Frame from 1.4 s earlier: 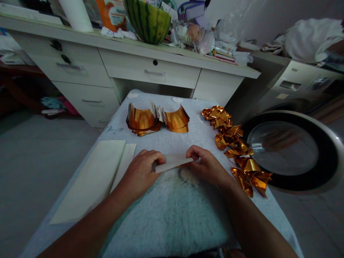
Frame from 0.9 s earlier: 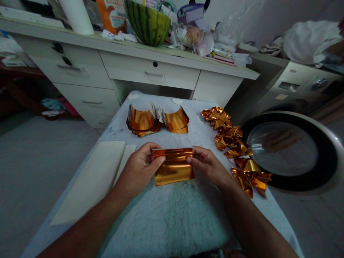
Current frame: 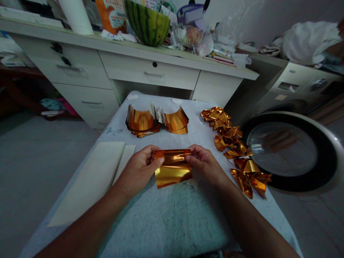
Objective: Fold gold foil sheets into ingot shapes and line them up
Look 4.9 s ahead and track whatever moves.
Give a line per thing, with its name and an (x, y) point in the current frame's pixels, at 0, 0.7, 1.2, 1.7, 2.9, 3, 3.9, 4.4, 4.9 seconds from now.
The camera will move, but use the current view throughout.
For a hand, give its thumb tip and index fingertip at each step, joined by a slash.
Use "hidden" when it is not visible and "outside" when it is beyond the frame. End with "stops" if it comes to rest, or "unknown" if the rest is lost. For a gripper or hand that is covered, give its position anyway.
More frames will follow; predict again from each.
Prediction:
gold foil sheet with white backing: (174, 167) (173, 159) (167, 152) (176, 157) (176, 166) (176, 167) (177, 165) stops
left hand: (165, 157)/(164, 155) (173, 166)/(178, 159) (172, 159)/(169, 166) (171, 158)/(173, 155) (165, 170)/(176, 169) (167, 172)/(177, 168) (177, 189)/(179, 170) (170, 168)/(174, 168) (169, 167)/(173, 168)
right hand: (185, 156)/(188, 157) (182, 156)/(182, 154) (175, 171)/(168, 159) (191, 147)/(190, 150) (181, 163)/(181, 152) (182, 163)/(181, 153) (185, 173)/(182, 175) (183, 165)/(184, 168) (182, 165)/(184, 160)

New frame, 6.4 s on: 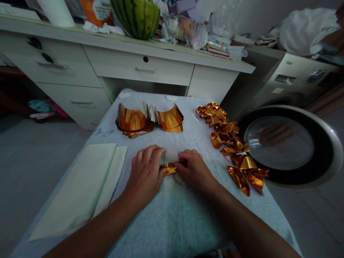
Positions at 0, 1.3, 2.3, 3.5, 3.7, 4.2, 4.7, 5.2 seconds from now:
left hand: (162, 165)/(166, 152) (162, 167)/(170, 159) (169, 170)/(173, 167) (167, 174)/(175, 174) (168, 175)/(174, 175) (165, 175)/(175, 172) (165, 172)/(168, 173) (155, 170)/(156, 171)
right hand: (177, 164)/(179, 168) (175, 165)/(176, 166) (177, 163)/(180, 168) (179, 162)/(180, 165) (180, 161)/(179, 164) (179, 161)/(177, 156) (176, 163)/(174, 167) (167, 169)/(171, 165)

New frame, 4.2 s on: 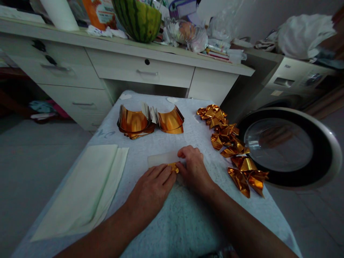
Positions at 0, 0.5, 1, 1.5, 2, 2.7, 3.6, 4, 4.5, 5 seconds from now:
gold foil sheet with white backing: (170, 163) (169, 165) (164, 166) (162, 167) (164, 167) (164, 166) (165, 166) (166, 166) (162, 166) (159, 167)
left hand: (166, 177)/(176, 173) (166, 173)/(169, 175) (156, 172)/(157, 172) (155, 167)/(153, 170) (152, 169)/(157, 171) (155, 175)/(155, 176) (150, 177)/(155, 175) (150, 177)/(155, 175) (154, 176)/(156, 175) (151, 177)/(154, 175)
right hand: (180, 163)/(178, 158) (177, 164)/(174, 168) (168, 170)/(172, 167) (168, 169)/(172, 167) (163, 171)/(172, 167) (158, 173)/(171, 166) (179, 171)/(174, 161) (185, 169)/(177, 155) (168, 173)/(166, 175) (165, 173)/(166, 173)

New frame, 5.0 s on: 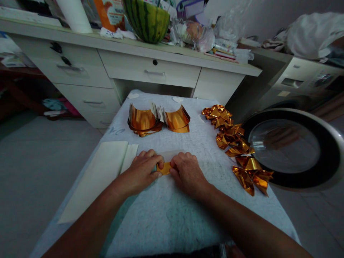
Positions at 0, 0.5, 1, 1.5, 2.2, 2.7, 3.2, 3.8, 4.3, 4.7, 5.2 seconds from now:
gold foil sheet with white backing: (166, 163) (167, 164) (171, 163) (169, 163) (172, 159) stops
left hand: (159, 172)/(161, 170) (156, 174)/(159, 169) (156, 174)/(160, 169) (161, 176)/(162, 171) (160, 159)/(166, 159) (164, 165)/(171, 159) (164, 177)/(171, 172) (170, 172)/(169, 174) (169, 166)/(169, 170) stops
right hand: (172, 170)/(173, 169) (170, 171)/(174, 162) (191, 163)/(193, 151) (184, 169)/(181, 169) (188, 165)/(182, 165) (176, 170)/(173, 171) (173, 174)/(173, 173) (178, 171)/(177, 171) stops

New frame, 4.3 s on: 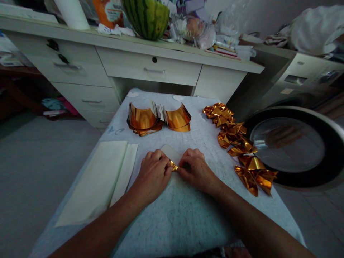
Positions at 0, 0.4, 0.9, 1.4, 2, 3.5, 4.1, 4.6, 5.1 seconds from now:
left hand: (169, 166)/(170, 170) (170, 166)/(170, 171) (169, 167)/(169, 171) (169, 166)/(169, 171) (170, 166)/(169, 170) (164, 170)/(174, 167) (164, 170)/(174, 168) (161, 171)/(174, 168) (168, 160)/(170, 161)
right hand: (178, 169)/(180, 170) (177, 167)/(180, 170) (177, 168)/(179, 169) (179, 168)/(180, 170) (179, 168)/(179, 170) (182, 169)/(179, 150) (179, 166)/(183, 146) (180, 170)/(179, 146) (179, 169)/(180, 151)

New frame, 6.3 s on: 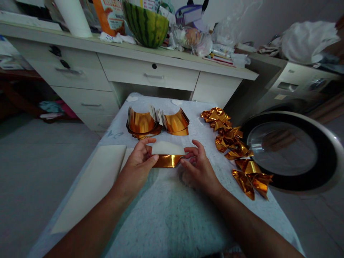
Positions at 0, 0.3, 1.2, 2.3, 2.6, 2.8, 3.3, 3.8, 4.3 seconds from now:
gold foil sheet with white backing: (168, 156) (172, 155) (178, 162) (175, 165) (172, 166) stops
left hand: (159, 155)/(156, 140) (164, 158)/(159, 144) (174, 174)/(177, 175) (171, 178)/(174, 181) (168, 179)/(169, 181) (165, 178)/(168, 180) (162, 176)/(165, 180) (165, 175)/(164, 181) (164, 174)/(164, 180)
right hand: (182, 159)/(189, 141) (182, 157)/(182, 160) (184, 157)/(188, 148) (182, 172)/(176, 172) (175, 180)/(174, 176) (175, 176)/(174, 176) (174, 177)/(174, 178) (173, 174)/(175, 178) (173, 174)/(175, 177)

